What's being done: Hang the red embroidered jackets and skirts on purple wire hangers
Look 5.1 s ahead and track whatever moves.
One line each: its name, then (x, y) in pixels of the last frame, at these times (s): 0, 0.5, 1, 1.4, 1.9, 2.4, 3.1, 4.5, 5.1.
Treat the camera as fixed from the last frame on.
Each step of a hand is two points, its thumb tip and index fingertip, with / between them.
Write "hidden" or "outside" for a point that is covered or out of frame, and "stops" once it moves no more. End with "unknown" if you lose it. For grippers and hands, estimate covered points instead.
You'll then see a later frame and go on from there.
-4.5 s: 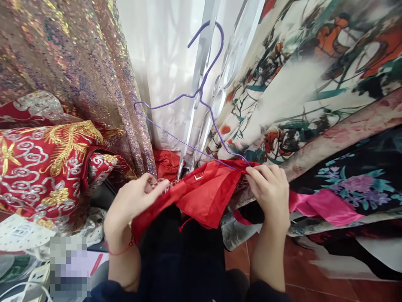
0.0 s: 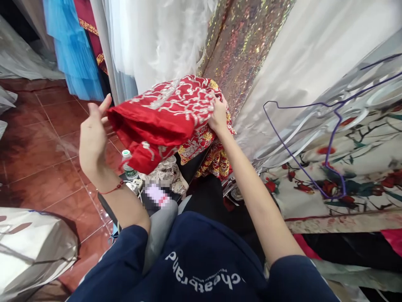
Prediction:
red embroidered skirt: (179, 117) (209, 116) (227, 123) (256, 157) (262, 159) (270, 168) (283, 167) (292, 166) (285, 169)
purple wire hanger: (333, 113) (333, 113) (333, 113) (333, 113) (333, 113) (333, 113) (343, 98) (343, 104) (348, 107)
left hand: (100, 106)/(111, 104) (185, 160)/(183, 152) (200, 114)/(204, 114) (257, 123)/(257, 124) (269, 127)/(267, 127) (277, 124)/(271, 133) (276, 135)/(270, 133) (272, 153)/(254, 153) (253, 136)/(249, 139)

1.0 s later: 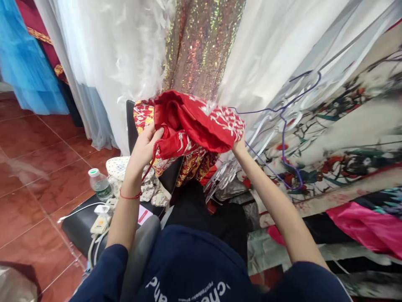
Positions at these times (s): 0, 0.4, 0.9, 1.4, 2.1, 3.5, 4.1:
red embroidered skirt: (195, 134) (226, 162) (233, 163) (240, 171) (250, 169) (257, 167) (253, 169)
purple wire hanger: (280, 115) (280, 115) (280, 115) (280, 115) (283, 107) (287, 111) (291, 113)
left hand: (165, 129)/(170, 127) (222, 131)/(223, 132) (234, 133)/(233, 133) (241, 130)/(239, 138) (242, 140)/(237, 138) (241, 156)/(225, 158) (224, 142)/(222, 144)
right hand: (221, 133)/(221, 133) (249, 180)/(248, 165) (251, 185)/(242, 177) (279, 191)/(271, 193) (294, 185)/(284, 184) (293, 154)/(295, 161) (301, 157)/(301, 161)

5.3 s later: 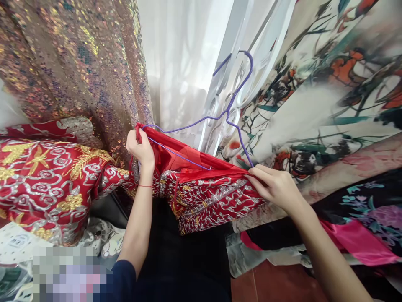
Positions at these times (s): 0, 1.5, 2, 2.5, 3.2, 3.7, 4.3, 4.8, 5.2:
red embroidered skirt: (198, 186) (200, 176) (202, 178) (202, 175) (215, 191) (216, 179) (205, 182) (207, 186) (204, 185)
purple wire hanger: (226, 117) (221, 119) (220, 118) (218, 116) (208, 114) (211, 114) (214, 115) (215, 115) (218, 116)
left hand: (138, 130)/(140, 141) (147, 125)/(147, 142) (173, 140)/(170, 154) (199, 137)/(191, 143) (180, 134)/(169, 140) (184, 136)/(173, 141) (182, 140)/(175, 147) (184, 143)/(175, 149) (188, 135)/(177, 148)
right hand: (248, 175)/(250, 179) (250, 173)/(254, 179) (250, 169)/(252, 175) (249, 168)/(249, 174) (290, 209)/(288, 213) (315, 166)/(310, 171) (221, 181)/(229, 173) (217, 147)/(213, 147) (196, 147)/(193, 145)

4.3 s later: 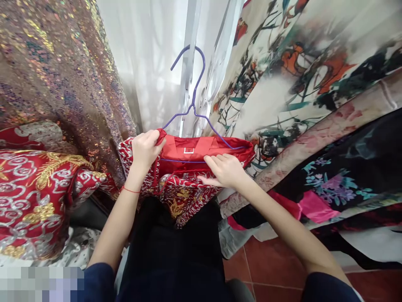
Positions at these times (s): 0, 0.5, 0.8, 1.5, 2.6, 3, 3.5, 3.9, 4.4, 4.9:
red embroidered skirt: (185, 176) (186, 179) (183, 179) (183, 182) (182, 179) (180, 179) (179, 180) (178, 180) (173, 174) (164, 161)
left hand: (159, 138)/(153, 146) (160, 141)/(151, 148) (161, 133)/(152, 146) (162, 148)/(156, 148) (146, 119)/(149, 103) (145, 139)/(141, 139) (153, 133)/(156, 133) (151, 114)/(156, 124) (159, 145)/(146, 137) (156, 138)/(158, 140)
right hand: (200, 173)/(208, 165) (191, 142)/(189, 142) (172, 143)/(170, 142) (169, 135)/(158, 134) (166, 139)/(161, 139) (164, 138)/(161, 136) (161, 135)/(158, 132) (161, 127)/(159, 127) (158, 129)/(160, 129) (155, 129)/(154, 131)

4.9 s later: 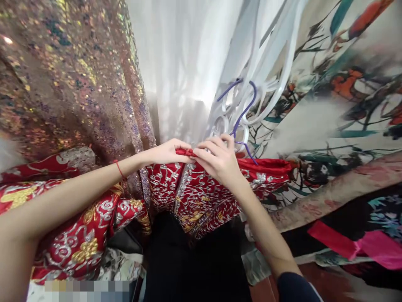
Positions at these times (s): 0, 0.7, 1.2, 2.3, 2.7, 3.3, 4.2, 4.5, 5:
red embroidered skirt: (204, 189) (216, 184) (216, 184) (218, 184) (219, 182) (221, 183) (219, 193) (220, 196) (218, 198)
left hand: (194, 163)/(193, 164) (196, 165)/(192, 164) (196, 164)/(190, 162) (200, 163)/(186, 163) (198, 164)/(186, 162) (200, 157)/(186, 164) (178, 214)/(180, 214) (176, 204)/(175, 208) (185, 208)/(184, 212)
right hand: (195, 156)/(192, 156) (172, 190)/(173, 194) (177, 196)/(177, 199) (177, 200)/(176, 200) (180, 190)/(176, 192) (183, 175)/(179, 178) (179, 194)/(177, 198) (181, 209)/(181, 214) (184, 204)/(178, 201)

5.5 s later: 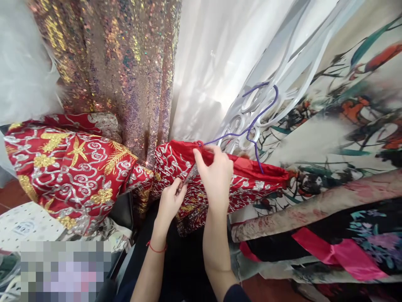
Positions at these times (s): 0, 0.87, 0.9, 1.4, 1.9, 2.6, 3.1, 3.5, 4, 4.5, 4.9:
red embroidered skirt: (210, 180) (219, 176) (220, 177) (222, 180) stops
left hand: (185, 186)/(180, 193) (185, 170)/(185, 163) (186, 169)/(187, 163) (189, 172)/(192, 171) (185, 180)/(191, 178) (183, 161)/(184, 159) (182, 171)/(184, 178) (183, 165)/(186, 175) (186, 167)/(186, 164) (190, 158)/(182, 156) (186, 164)/(188, 160)
right hand: (196, 150)/(201, 150) (206, 185)/(197, 181) (207, 186)/(197, 182) (197, 171)/(195, 169) (187, 175)/(183, 177) (197, 173)/(196, 168) (182, 179)/(186, 167) (183, 180)/(188, 176) (194, 180)/(189, 188) (189, 185)/(188, 195) (186, 186)/(185, 195)

